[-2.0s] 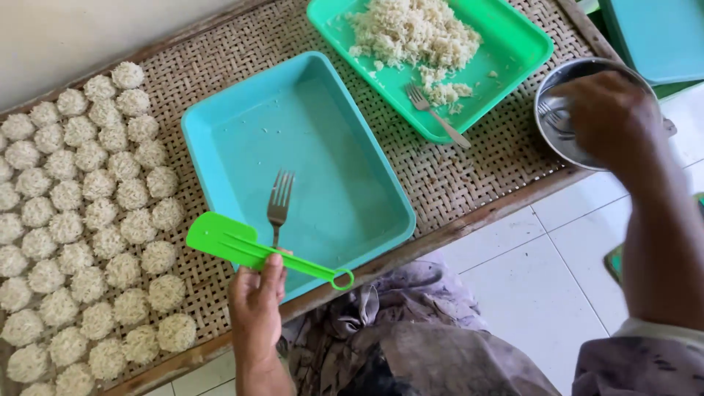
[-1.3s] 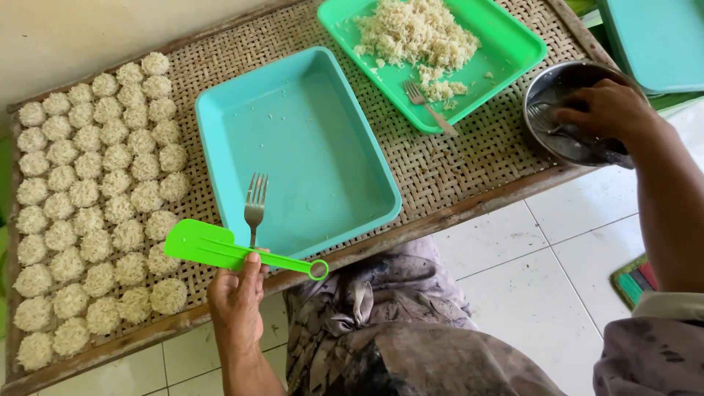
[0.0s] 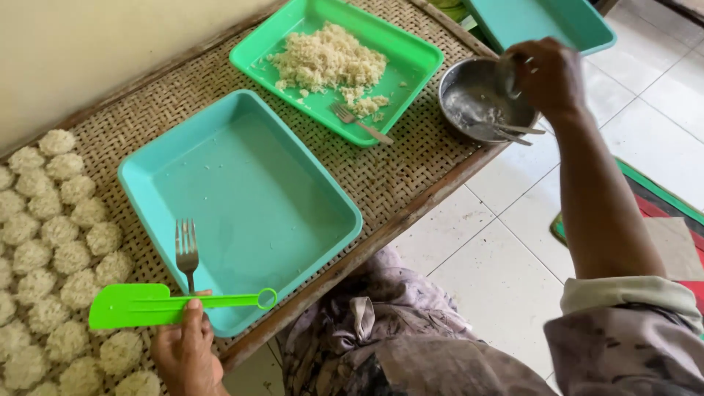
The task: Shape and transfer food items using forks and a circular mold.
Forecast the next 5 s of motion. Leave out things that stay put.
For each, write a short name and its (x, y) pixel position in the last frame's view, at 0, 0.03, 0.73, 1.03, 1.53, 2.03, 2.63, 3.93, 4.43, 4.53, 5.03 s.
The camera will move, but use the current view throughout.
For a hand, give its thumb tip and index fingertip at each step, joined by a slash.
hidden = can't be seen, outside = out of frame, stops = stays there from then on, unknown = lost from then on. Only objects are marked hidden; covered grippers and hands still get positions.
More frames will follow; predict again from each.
green plastic spatula: (171, 306) (169, 308) (127, 335) (116, 347) (110, 343) (93, 348) (100, 330) outside (338, 85) (332, 91) outside
metal fork: (188, 270) (184, 269) (145, 285) (148, 293) (153, 284) (158, 284) (159, 282) (248, 11) (260, 97) (253, 103) (328, 82)
metal ring mold: (506, 77) (512, 68) (550, 67) (470, 85) (223, 275) (226, 284) stops
metal ring mold: (509, 77) (517, 65) (554, 63) (474, 81) (368, 163) (251, 253) (252, 262) (265, 259) stops
left hand: (194, 304)/(201, 298) (193, 303)/(198, 297) (165, 323)/(180, 317) (163, 324)/(181, 315) (163, 311)/(186, 313) (167, 310)/(185, 314) (165, 311)/(185, 313) (264, 48)/(272, 46) (274, 120)/(283, 123) (267, 121)/(279, 126) (330, 78)/(336, 79)
right hand: (517, 54)/(508, 50) (525, 44)/(517, 40) (553, 62)/(547, 39) (474, 71)/(460, 64) (226, 250)/(214, 248) (246, 236)/(245, 234) (248, 241)/(240, 242) (288, 107)/(285, 78) (390, 115)/(390, 107) (380, 123)/(381, 116) (340, 92)/(351, 85)

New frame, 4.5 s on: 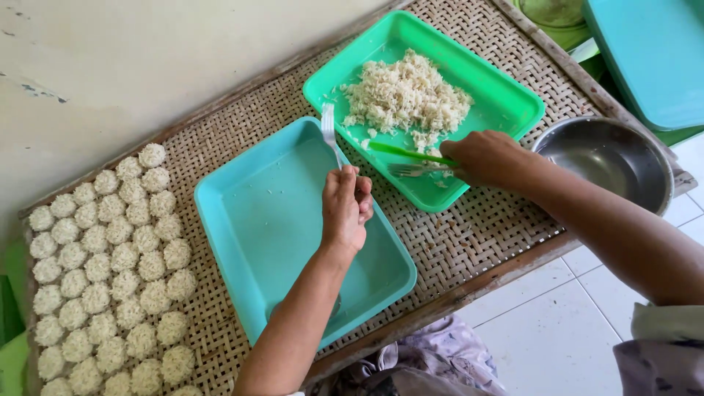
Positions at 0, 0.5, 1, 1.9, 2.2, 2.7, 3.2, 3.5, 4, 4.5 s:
green plastic spatula: (416, 155) (406, 76) (503, 69) (430, 68) (399, 82) (425, 109) (372, 129) stops
metal fork: (333, 146) (409, 133) (287, 65) (304, 57) (293, 59) (256, 185) (251, 261) (243, 269) (244, 274) (239, 277)
metal fork: (429, 169) (428, 161) (284, 66) (305, 59) (294, 60) (259, 180) (265, 249) (261, 256) (262, 262) (257, 265)
left hand: (344, 165)/(354, 170) (413, 129)/(418, 130) (296, 79)/(306, 79) (308, 72)/(320, 77) (300, 72)/(311, 76) (259, 205)/(275, 205) (255, 294)/(268, 278) (248, 302)/(262, 284) (250, 305)/(262, 286) (247, 307)/(255, 293)
right hand: (455, 170)/(457, 162) (422, 148)/(434, 141) (564, 102)/(534, 78) (446, 88)/(448, 87) (448, 93)/(442, 93) (456, 93)/(485, 99) (390, 132)/(375, 114) (410, 112)/(409, 94) (430, 92)/(418, 94) (410, 123)/(406, 91)

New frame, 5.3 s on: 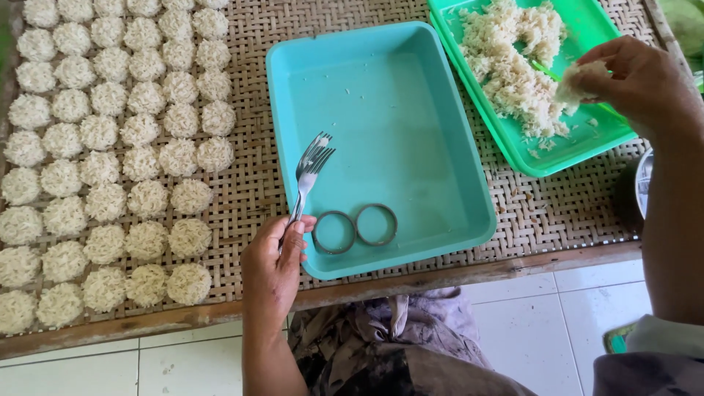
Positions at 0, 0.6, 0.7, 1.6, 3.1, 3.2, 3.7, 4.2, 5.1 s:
metal fork: (300, 190) (304, 192) (302, 192) (286, 193) (302, 180) (303, 181) (302, 184) (303, 186) (306, 189)
small clump of sticky rice: (581, 85) (588, 86) (586, 87) (323, 231) (332, 229) stops
small clump of sticky rice: hidden hidden hidden hidden hidden hidden hidden (569, 50) (558, 62)
left hand: (300, 225)/(312, 222) (305, 229)/(314, 224) (303, 229)/(312, 223) (287, 227)/(300, 217) (303, 215)/(312, 206) (304, 216)/(313, 205) (305, 222)/(313, 212) stops
right hand: (576, 81)/(585, 73) (580, 84)/(592, 69) (580, 85)/(590, 72) (337, 223)/(323, 234) (523, 54)/(559, 47) (528, 55)/(560, 50) (527, 48)/(558, 31) (581, 59)/(586, 23) (565, 72)/(573, 56)

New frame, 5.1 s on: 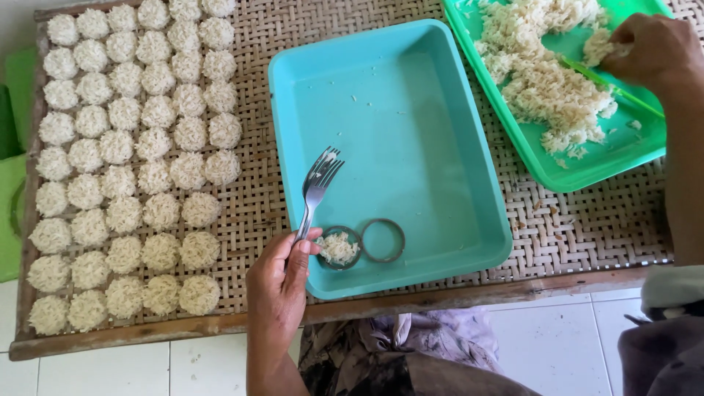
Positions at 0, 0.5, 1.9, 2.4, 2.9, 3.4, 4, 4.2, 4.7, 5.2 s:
metal fork: (310, 208) (301, 210) (311, 220) (320, 220) (315, 216) (406, 237) (455, 227) (449, 230) (449, 224) (445, 228)
metal fork: (307, 204) (298, 206) (307, 217) (318, 217) (314, 216) (341, 224) (352, 280) (350, 274) (335, 273) (341, 263)
small clump of sticky rice: (603, 47) (577, 79) (363, 238) (364, 238) (364, 238) (364, 238) (381, 228) (374, 228) (376, 235) (381, 238)
left hand: (307, 244)/(316, 230) (300, 249)/(309, 237) (304, 259)/(325, 246) (313, 260)/(334, 247) (326, 245)/(342, 223) (335, 271)/(336, 244) (336, 302)/(334, 282) (330, 293)/(333, 277) (318, 299)/(314, 280) (328, 287)/(325, 270)
right hand: (611, 57)/(624, 38) (597, 61)/(575, 58) (381, 221)/(379, 221) (401, 222)/(371, 194) (383, 248)/(359, 248) (487, 256)/(501, 272) (497, 224)/(500, 214) (488, 230)/(497, 216) (493, 221)/(500, 215) (485, 224)/(487, 216)

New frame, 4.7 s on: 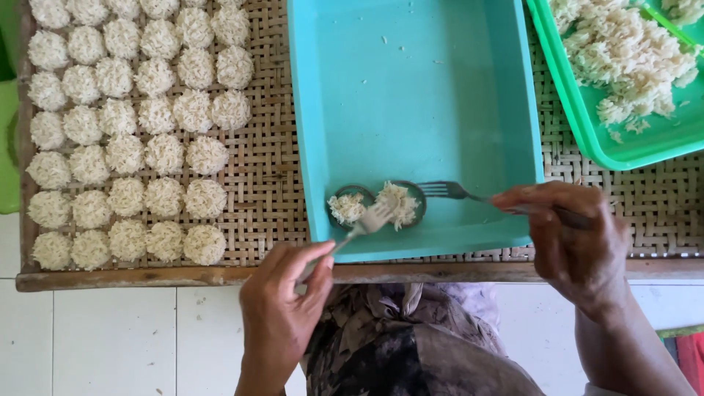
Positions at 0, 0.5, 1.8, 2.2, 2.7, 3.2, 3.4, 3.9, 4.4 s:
metal fork: (482, 199) (475, 202) (478, 210) (467, 208) (480, 183) (466, 191) (469, 197) (466, 206) (472, 200)
metal fork: (348, 239) (355, 229) (378, 223) (345, 231) (363, 230) (360, 232) (359, 231) (368, 223) (340, 233)
small clump of sticky rice: (397, 205) (402, 207) (407, 208) stops
left hand: (329, 263)/(325, 245) (340, 252)/(338, 235) (358, 245)/(360, 233) (331, 253)/(328, 236) (345, 250)/(344, 239) (346, 252)/(344, 238) (347, 253)/(345, 237) (350, 241)/(348, 228) (329, 254)/(326, 236)
right hand: (534, 200)/(546, 196) (524, 202)/(529, 194) (529, 226)/(535, 223) (511, 224)/(518, 217) (537, 197)/(540, 195) (513, 199)/(518, 189) (517, 210)/(517, 204) (508, 225)/(512, 222) (523, 218)/(524, 215)

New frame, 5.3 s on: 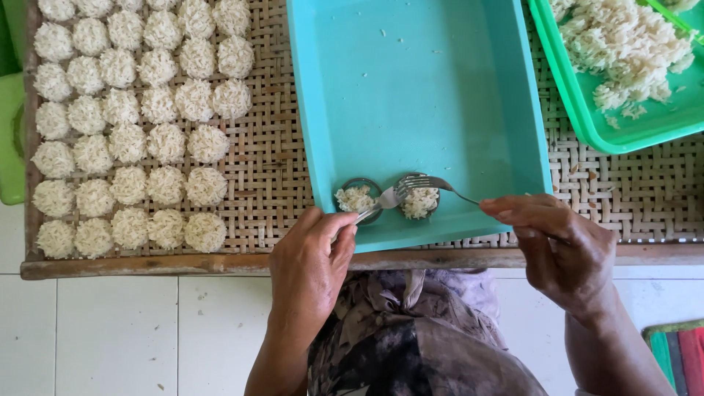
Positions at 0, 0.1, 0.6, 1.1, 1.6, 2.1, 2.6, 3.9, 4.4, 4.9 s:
metal fork: (466, 199) (469, 198) (480, 198) (488, 203) (484, 207) (488, 206) (501, 209) (480, 206) (467, 197) (465, 198)
metal fork: (370, 212) (369, 214) (358, 227) (370, 219) (372, 231) (366, 229) (380, 225) (391, 213) (370, 211) (372, 212)
left hand: (352, 231)/(349, 217) (352, 234)/(351, 217) (343, 246)/(341, 231) (352, 242)/(350, 228) (353, 251)/(353, 235) (346, 246)/(346, 233) (359, 245)/(360, 231) (374, 235)/(375, 218) (354, 233)/(353, 218) (355, 233)/(355, 219)
right hand: (510, 223)/(513, 219) (509, 216)/(513, 213) (531, 213)/(532, 212) (541, 218)/(543, 216) (537, 223)/(538, 218) (537, 220)/(538, 215) (557, 226)/(558, 218) (512, 236)/(517, 235) (500, 223)/(504, 223) (503, 224)/(505, 222)

